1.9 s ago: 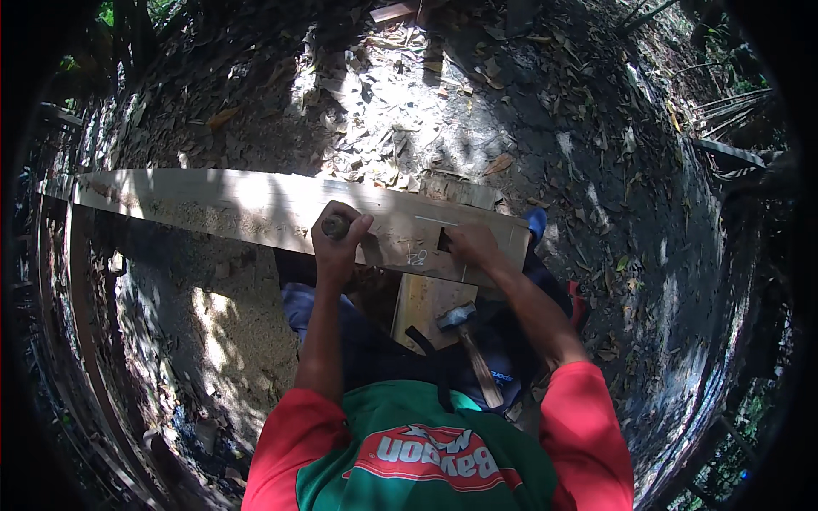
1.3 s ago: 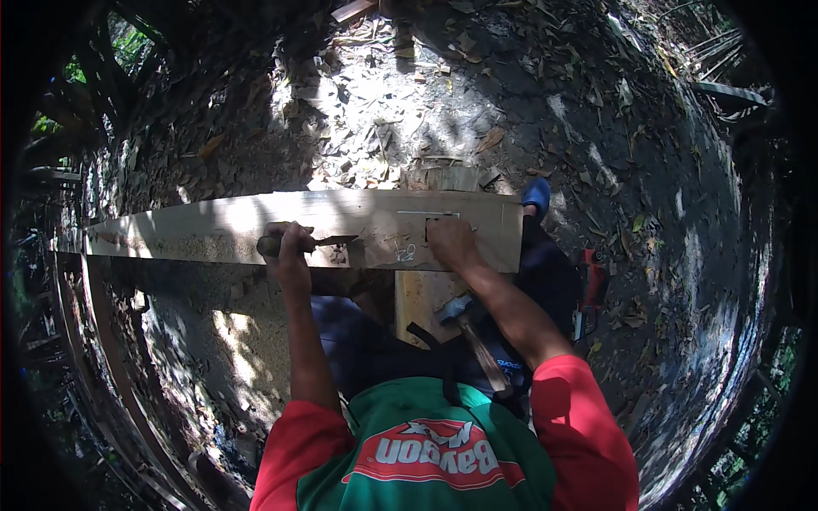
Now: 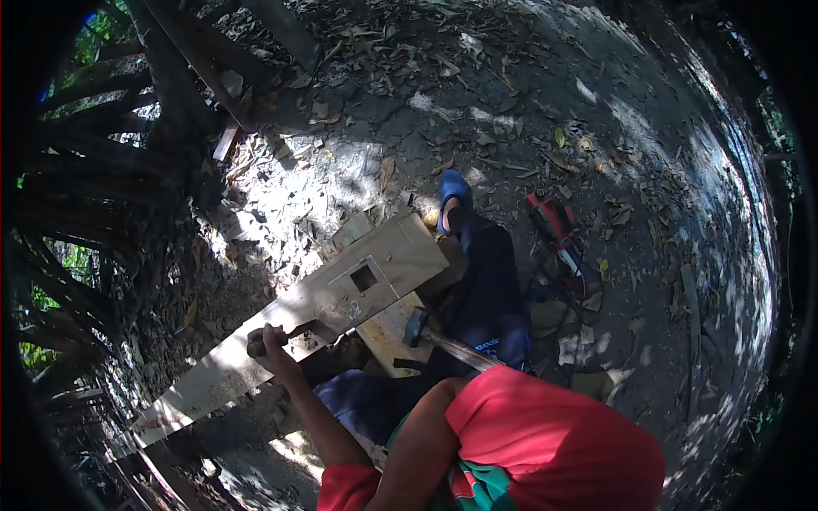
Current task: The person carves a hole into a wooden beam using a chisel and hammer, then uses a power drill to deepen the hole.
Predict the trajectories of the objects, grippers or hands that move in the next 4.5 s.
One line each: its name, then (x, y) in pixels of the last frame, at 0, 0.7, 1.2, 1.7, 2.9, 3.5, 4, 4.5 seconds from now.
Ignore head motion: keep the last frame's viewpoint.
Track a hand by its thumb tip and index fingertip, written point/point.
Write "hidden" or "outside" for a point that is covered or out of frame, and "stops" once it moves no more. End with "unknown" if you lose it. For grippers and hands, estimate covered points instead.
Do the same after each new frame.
chisel with yellow and black handle: (281, 337) (279, 337) (265, 346) (270, 343) (282, 348) (266, 311) (234, 366) (224, 369)
hammer with wooden handle: (442, 341) (442, 341) (444, 341) (441, 340) (447, 345) (446, 333) (326, 344) (271, 347)
left hand: (267, 328)/(270, 334) (261, 326)/(264, 333) (275, 330)/(274, 335) (274, 325)/(274, 333) (293, 346)/(290, 352) (293, 287)/(277, 283) (252, 358)/(239, 343) (360, 416)/(348, 415)
right hand: outside outside (444, 354)/(451, 335) (434, 349)/(442, 332) (441, 355)/(454, 340) (452, 344)/(456, 321) (348, 350)/(341, 328) (364, 328)/(352, 307)

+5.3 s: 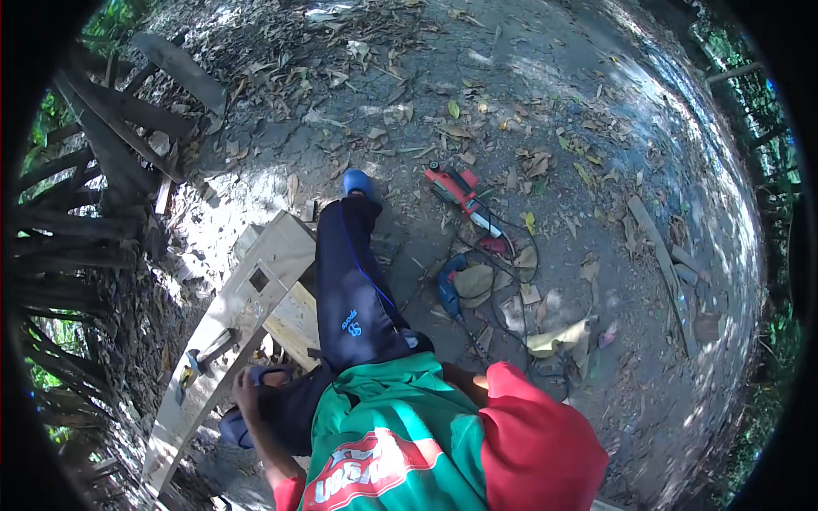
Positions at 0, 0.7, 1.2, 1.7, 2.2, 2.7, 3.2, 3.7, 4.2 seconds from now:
blue power drill: (449, 289) (458, 302) (446, 260) (419, 175) (407, 111) (268, 392) (242, 372) (227, 237) (196, 247)
left hand: (251, 371)/(251, 369) (308, 365)/(305, 374) (305, 360)/(305, 369) (310, 341)/(310, 348) (288, 333)/(295, 335) (237, 336)/(254, 324) (229, 325)/(248, 306) (221, 226)/(239, 212) (207, 253)/(230, 238)
right hand: (434, 365)/(436, 365) (443, 282)/(447, 276) (442, 284)/(450, 278) (448, 185)/(464, 175) (424, 201)/(415, 161) (340, 376)/(325, 353) (333, 374)/(313, 352) (282, 277)/(284, 267) (228, 260)/(233, 212)

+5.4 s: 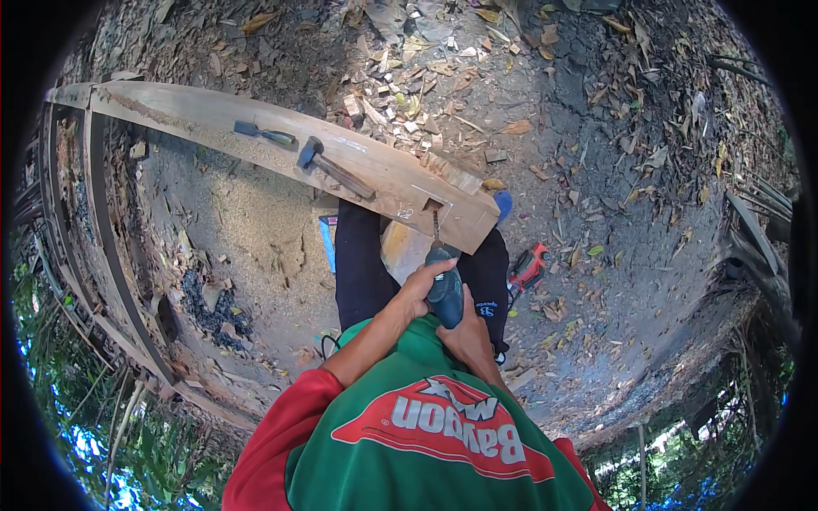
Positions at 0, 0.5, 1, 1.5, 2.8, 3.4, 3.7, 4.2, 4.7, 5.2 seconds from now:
right hand: (441, 330)/(471, 286) (447, 323)/(474, 279) (444, 322)/(468, 275) (453, 319)/(473, 270) stops

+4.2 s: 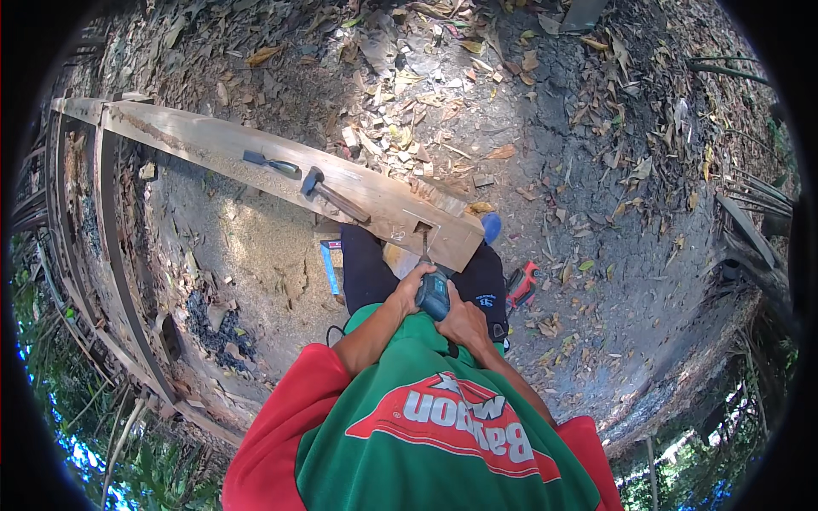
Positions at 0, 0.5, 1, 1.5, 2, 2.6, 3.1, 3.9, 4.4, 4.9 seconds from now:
left hand: (435, 267)/(440, 276) (434, 266)/(440, 275) (433, 266)/(439, 275) (434, 264)/(441, 272) (432, 263)/(441, 271) (432, 262)/(441, 271) (432, 259)/(442, 267) (433, 268)/(438, 277) (422, 263)/(426, 270) (421, 259)/(425, 267)

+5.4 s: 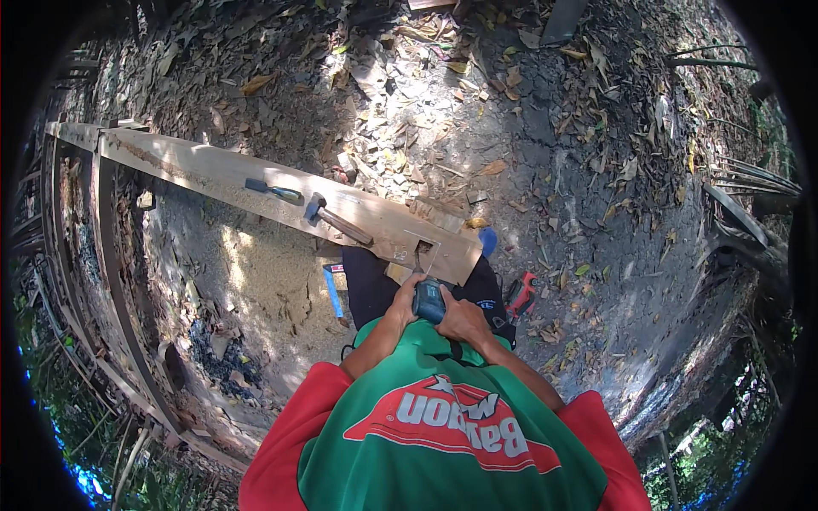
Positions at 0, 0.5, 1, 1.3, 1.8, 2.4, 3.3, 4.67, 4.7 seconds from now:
right hand: (435, 330)/(448, 286) (435, 331)/(449, 288) (436, 329)/(448, 288) (436, 329)/(449, 288) (434, 327)/(448, 285) (439, 323)/(446, 283) (447, 334)/(456, 289) (448, 321)/(456, 279) (448, 320)/(455, 278)

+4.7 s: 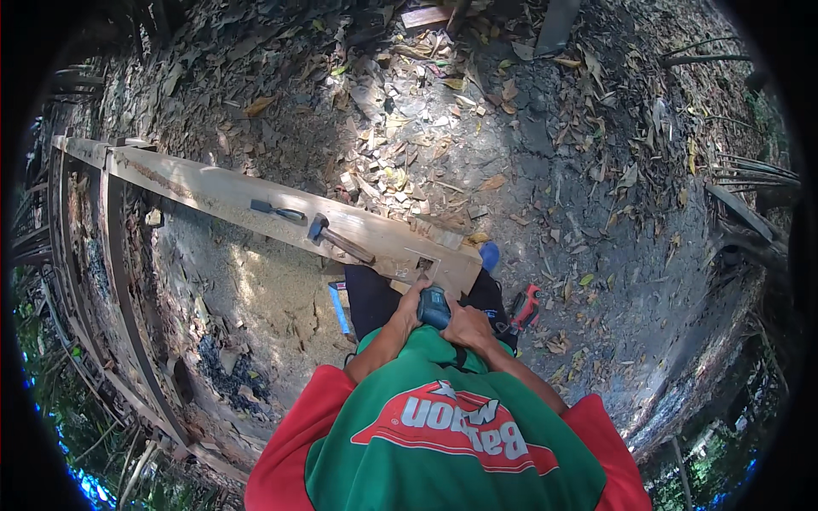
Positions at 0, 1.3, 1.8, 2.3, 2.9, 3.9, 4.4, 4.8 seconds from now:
left hand: (430, 282)/(435, 287) (433, 280)/(437, 288) (433, 278)/(437, 285) (432, 277)/(437, 286) (431, 275)/(438, 283) (443, 289)/(447, 296) (435, 288)/(441, 295) (442, 291)/(447, 299)

